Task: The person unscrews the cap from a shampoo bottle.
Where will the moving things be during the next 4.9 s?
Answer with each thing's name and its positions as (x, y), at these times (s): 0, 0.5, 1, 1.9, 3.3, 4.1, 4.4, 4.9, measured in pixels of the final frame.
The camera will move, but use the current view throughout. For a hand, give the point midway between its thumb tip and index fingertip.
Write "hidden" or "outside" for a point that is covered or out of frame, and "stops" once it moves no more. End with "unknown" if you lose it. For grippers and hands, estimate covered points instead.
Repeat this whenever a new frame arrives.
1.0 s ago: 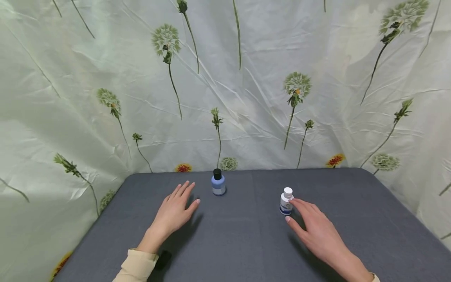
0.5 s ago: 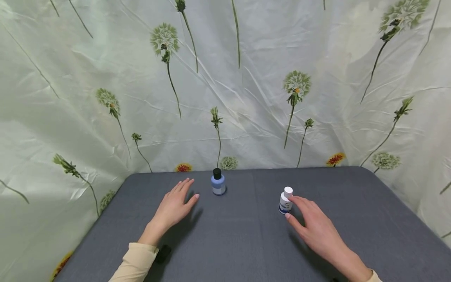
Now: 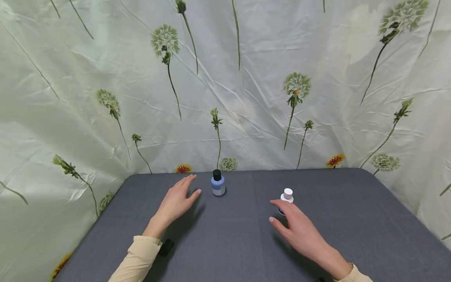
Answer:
left hand: (196, 185) (200, 181) (201, 178) (204, 175) (213, 173) stops
right hand: (269, 212) (257, 205) (248, 195) (235, 186) (219, 184) (216, 185) stops

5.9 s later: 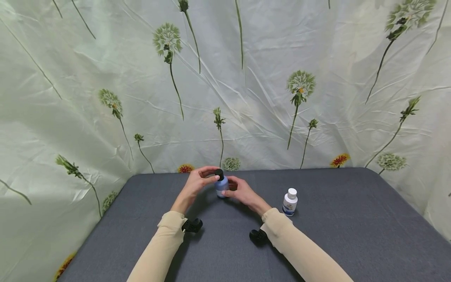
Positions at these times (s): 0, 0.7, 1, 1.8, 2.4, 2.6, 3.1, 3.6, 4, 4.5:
light blue shampoo bottle: (223, 187) (226, 188) (229, 189) (237, 195) (245, 201) (247, 204) (251, 213) stops
black bottle cap: (219, 174) (221, 176) (223, 177) (229, 182) (237, 189) (239, 192) (241, 201) stops
left hand: (217, 173) (218, 174) (219, 175) (227, 181) (235, 189) (237, 192) (239, 201) stops
right hand: (220, 186) (224, 186) (226, 188) (235, 193) (243, 201) (245, 203) (248, 213) stops

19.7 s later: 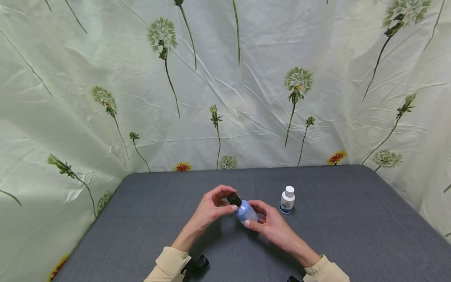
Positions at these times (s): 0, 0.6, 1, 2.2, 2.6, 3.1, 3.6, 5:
black bottle cap: (234, 200) (234, 201) (233, 198) (228, 193) (226, 195) (225, 193) (224, 193) (224, 199)
left hand: (235, 201) (235, 201) (233, 200) (229, 193) (225, 196) (224, 195) (227, 193) (224, 200)

